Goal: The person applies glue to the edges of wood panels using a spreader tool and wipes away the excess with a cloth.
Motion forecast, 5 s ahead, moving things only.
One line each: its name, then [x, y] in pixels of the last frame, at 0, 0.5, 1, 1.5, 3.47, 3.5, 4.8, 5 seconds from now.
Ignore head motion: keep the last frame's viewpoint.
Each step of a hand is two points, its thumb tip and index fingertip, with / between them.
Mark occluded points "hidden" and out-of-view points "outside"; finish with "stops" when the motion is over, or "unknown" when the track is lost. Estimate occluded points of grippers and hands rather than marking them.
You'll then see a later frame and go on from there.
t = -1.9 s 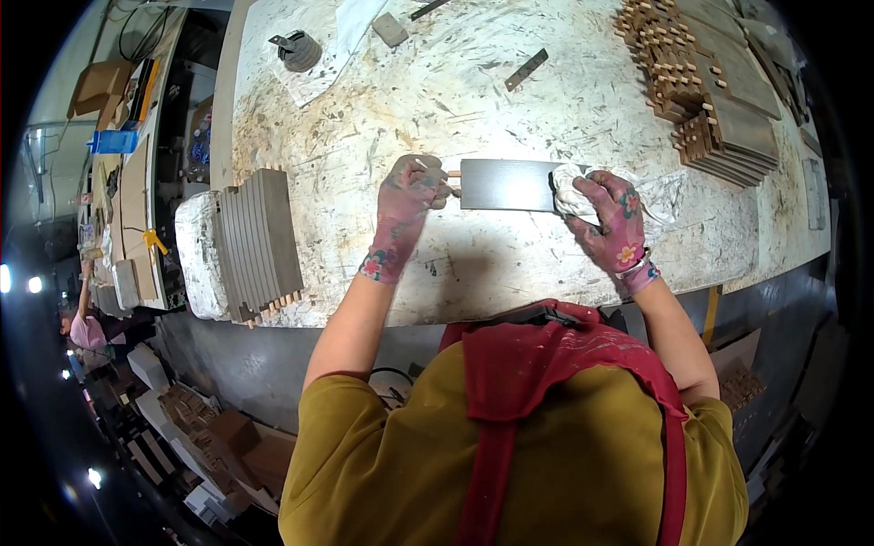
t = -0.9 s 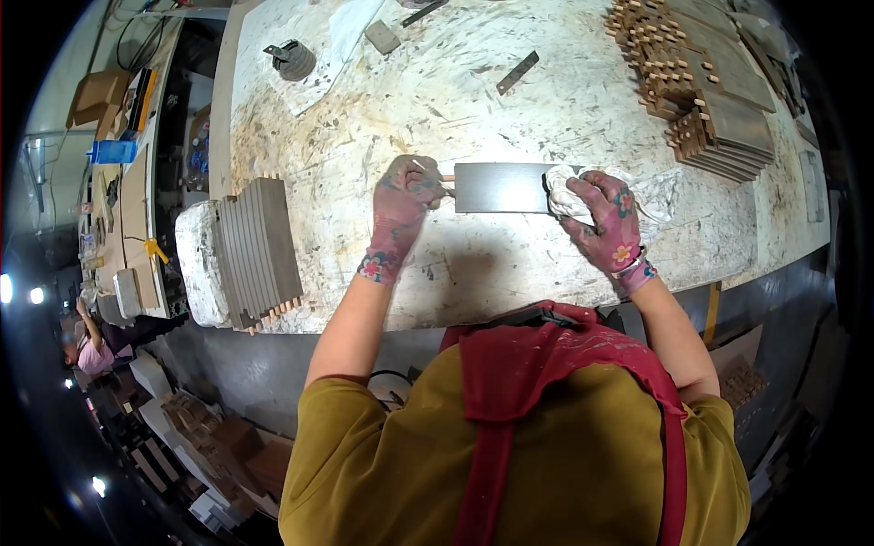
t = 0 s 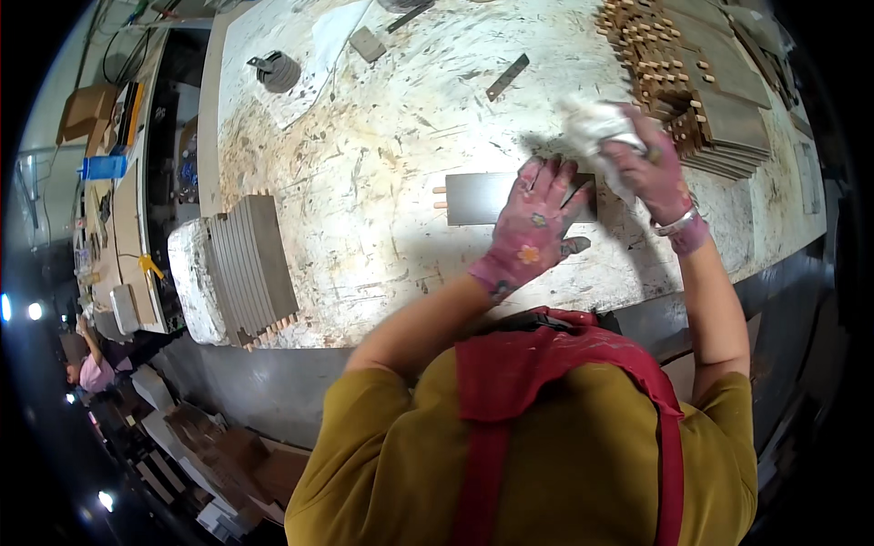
white wiping cloth: [598, 134] [401, 158] [655, 196] [617, 187] [630, 208] [628, 209] [627, 233] [619, 240]
grey wood panel with dowels: [516, 198] [505, 206] [521, 196] [397, 206] hidden hidden hidden hidden
translucent plastic bottle with white cap: hidden outside outside outside [630, 162] [622, 170] [672, 256] [667, 230]
left hand: [583, 233]/[585, 187] [585, 222]/[589, 181] [537, 230]/[546, 166] [395, 214]/[390, 205] [534, 155]/[584, 108] [530, 173]/[588, 131] [572, 186]/[640, 181] [555, 167]/[630, 158]
right hand: [603, 150]/[601, 109] [402, 154]/[390, 132] [660, 184]/[669, 157] [616, 210]/[628, 175] [670, 190]/[647, 168] [662, 187]/[639, 166] [657, 216]/[641, 203] [657, 218]/[630, 206]

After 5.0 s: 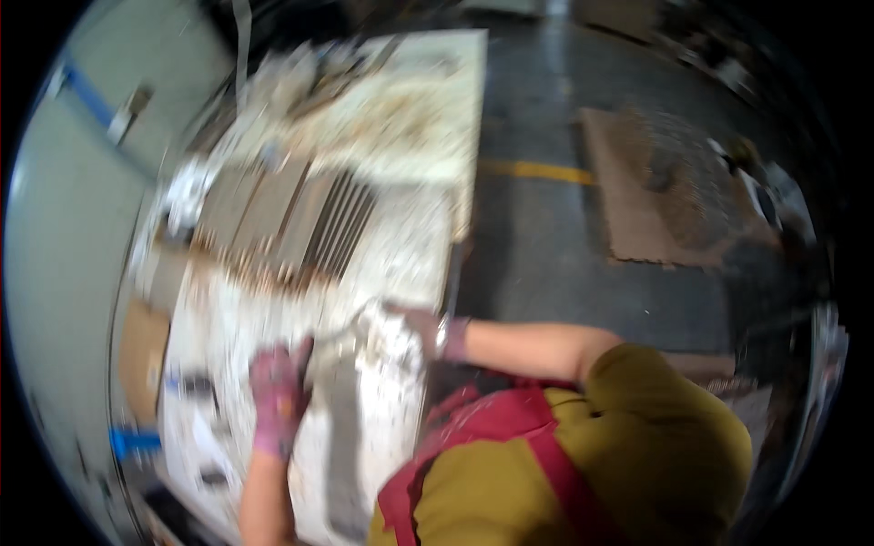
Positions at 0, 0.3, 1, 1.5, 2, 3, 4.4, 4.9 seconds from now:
white wiping cloth: [389, 344] [395, 347] [350, 351] [409, 313] [418, 310] [462, 248] [417, 214] [385, 303]
grey wood panel with dowels: [303, 222] [303, 222] [303, 222] [303, 222] [303, 222] [327, 245] [386, 297] [385, 300]
translucent plastic bottle with white cap: [325, 355] [301, 376] [272, 348] [209, 346] [205, 337] stops
left hand: [306, 389]/[307, 340] [301, 397]/[301, 349] [274, 380]/[250, 343] [228, 352]/[201, 353] [304, 302]/[273, 288] [338, 307]/[291, 306] [389, 340]/[348, 320] [390, 345]/[349, 323]
right hand: [380, 304]/[364, 328] [378, 303]/[360, 321] [335, 317]/[324, 333] [406, 282]/[387, 297] [404, 289]/[385, 300] [453, 224]/[434, 242] [419, 223]/[414, 214] [395, 286]/[383, 275]

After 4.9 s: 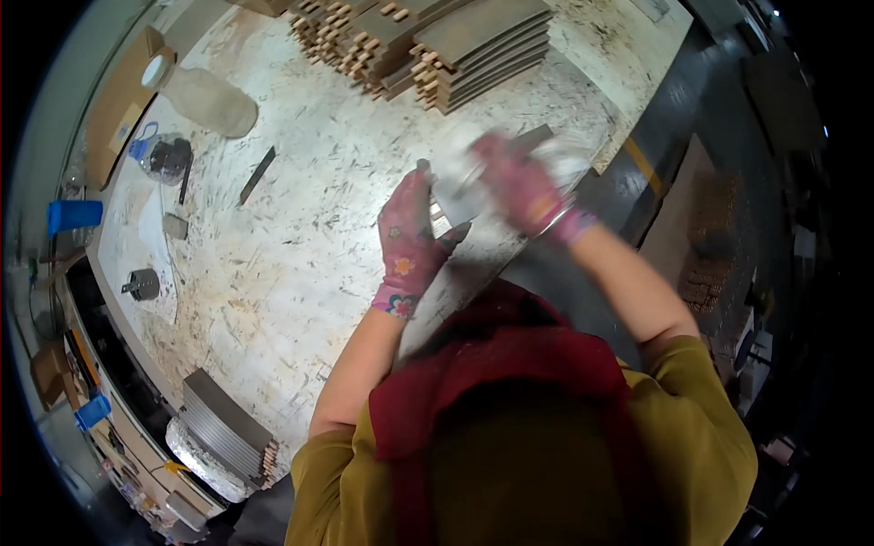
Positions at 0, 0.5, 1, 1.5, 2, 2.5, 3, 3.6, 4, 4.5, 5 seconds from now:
white wiping cloth: [471, 171] [501, 178] [548, 148] [533, 164] [538, 131] [560, 140] [552, 157] [539, 172] [535, 165] [578, 118] [471, 154]
grey wood panel with dowels: [494, 177] [492, 171] [490, 180] [463, 215] [466, 211] [476, 203] [362, 250] [235, 403] stops
grey wood panel with dowels: [481, 25] [481, 25] [481, 25] [481, 25] [481, 25] [481, 25] [481, 25] [481, 25] [490, 21] [522, 132] [465, 208]
left hand: [453, 223]/[424, 171] [451, 227]/[425, 174] [457, 226]/[435, 170] [403, 231]/[451, 236] [380, 241]/[433, 238] [415, 256]/[413, 227] [366, 279]/[353, 262] [265, 312]/[229, 287] [464, 79]/[409, 44] [499, 191]/[467, 123] [455, 254]/[405, 196]
right hand: [495, 160]/[491, 141] [462, 208]/[452, 197] [544, 138]/[546, 125] [504, 161]/[503, 140] [530, 122]/[529, 104] [558, 129]/[556, 114] [563, 143]/[562, 126] [540, 165]/[537, 144] [537, 170]/[533, 150] [590, 142]/[581, 115] [515, 139]/[507, 116]

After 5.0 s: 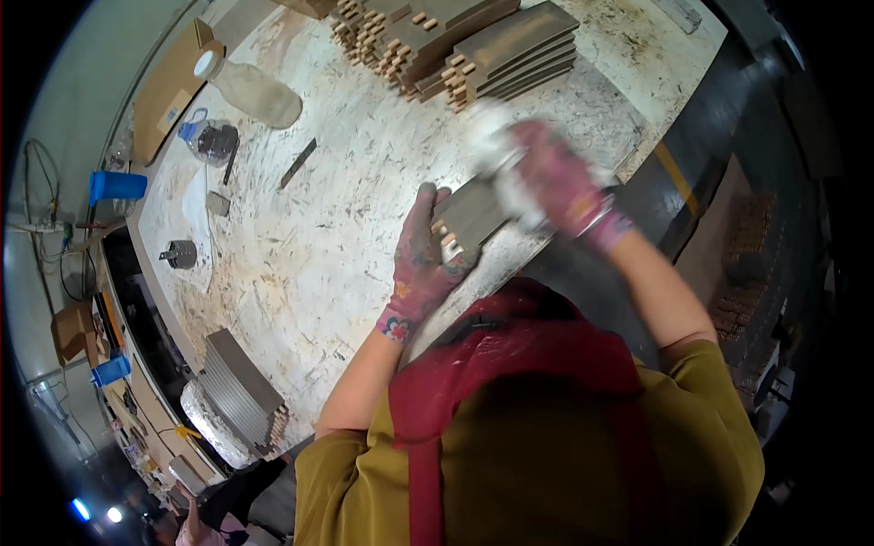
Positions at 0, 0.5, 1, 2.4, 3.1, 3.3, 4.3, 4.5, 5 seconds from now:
white wiping cloth: [503, 157] [472, 215] [595, 135] [558, 187] [534, 150] [532, 147] [518, 155] [526, 147] [583, 151]
grey wood panel with dowels: [489, 205] [485, 200] [490, 203] [468, 224] [459, 250] [449, 256] [252, 366] stops
grey wood panel with dowels: [513, 37] [513, 37] [513, 37] [513, 37] [513, 37] [513, 37] [513, 37] [521, 36] [526, 75]
left hand: [478, 250]/[436, 190] [451, 262]/[434, 216] [466, 258]/[456, 210] [415, 236]/[465, 242] [437, 275]/[418, 236] [426, 284]/[416, 268] [405, 170]/[385, 124] [494, 91]/[448, 45] [509, 122]/[463, 67]
right hand: [546, 146]/[539, 123] [482, 211]/[466, 187] [604, 129]/[604, 114] [546, 182]/[536, 163] [541, 155]/[536, 135] [539, 153]/[535, 133] [531, 166]/[527, 144] [537, 163]/[535, 142] [591, 153]/[592, 137]

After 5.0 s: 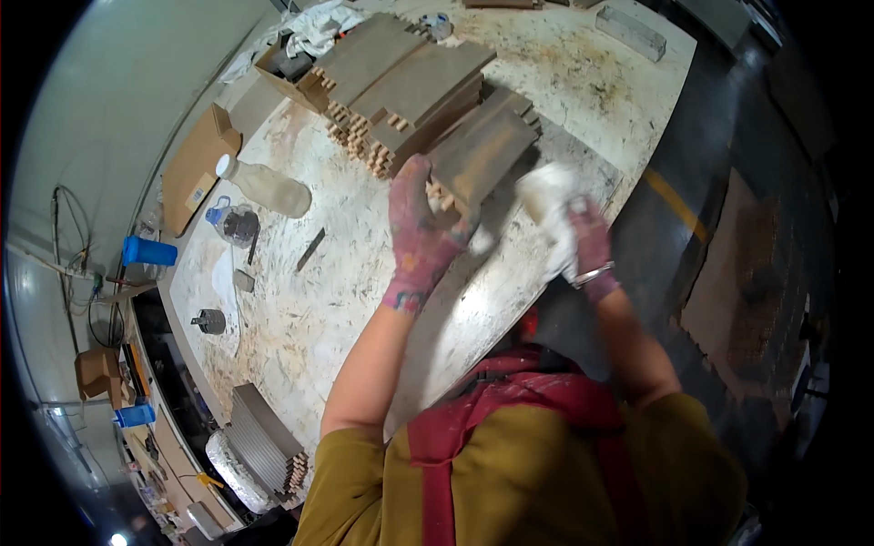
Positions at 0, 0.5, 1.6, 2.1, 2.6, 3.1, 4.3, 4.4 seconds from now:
white wiping cloth: [550, 212] [575, 197] [472, 293] [452, 287] [544, 210] [529, 231] [404, 273] [404, 273]
grey wood panel with dowels: [481, 157] [487, 256] [467, 269] [455, 300] [459, 297] [450, 266] [387, 347] [387, 347]
left hand: [469, 205]/[422, 164] [461, 297]/[431, 259] [418, 317]/[450, 305] [405, 318]/[448, 320] [412, 330]/[416, 319] [438, 310]/[429, 279] [377, 360]/[371, 350] [365, 348]/[358, 338]
right hand: [558, 213]/[558, 196] [575, 188]/[571, 177] [477, 308]/[467, 281] [466, 270]/[460, 256] [546, 199]/[549, 182] [530, 220]/[527, 203] [420, 282]/[415, 263] [420, 283]/[416, 264]

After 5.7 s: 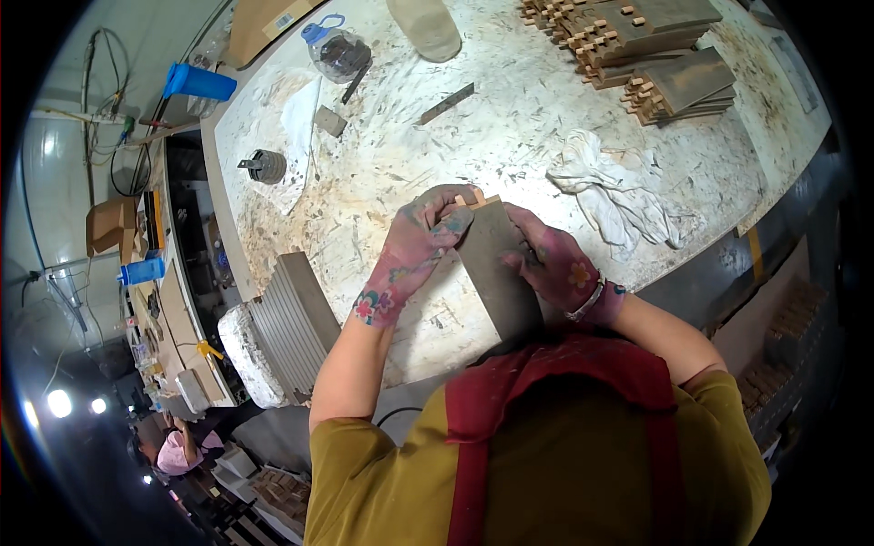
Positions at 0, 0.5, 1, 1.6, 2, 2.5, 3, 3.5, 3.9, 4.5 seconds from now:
grey wood panel with dowels: [498, 269] [496, 266] [452, 245] [420, 274] [429, 267] [438, 245] [443, 240] [444, 241] [445, 237] [396, 258]
flat dark metal scraper blade: [447, 104] [447, 104] [447, 104] [436, 97] [515, 166] [548, 227] [534, 234] [523, 240] [523, 247] [560, 195]
left hand: [463, 212]/[470, 200] [452, 222]/[459, 183] [471, 217]/[487, 182] [468, 231]/[417, 172] [461, 270]/[470, 228] [457, 213]/[457, 187] [470, 220]/[477, 202] [476, 218]/[480, 205] [483, 232]/[483, 197] [334, 222]/[386, 162]
right hand: [505, 258]/[501, 207] [500, 251]/[489, 206] [484, 117]/[479, 102] [459, 89]/[457, 80] [506, 170]/[497, 162] [553, 236]/[535, 198] [552, 243]/[541, 228] [539, 240]/[532, 228] [539, 244]/[531, 237] [565, 203]/[556, 186]

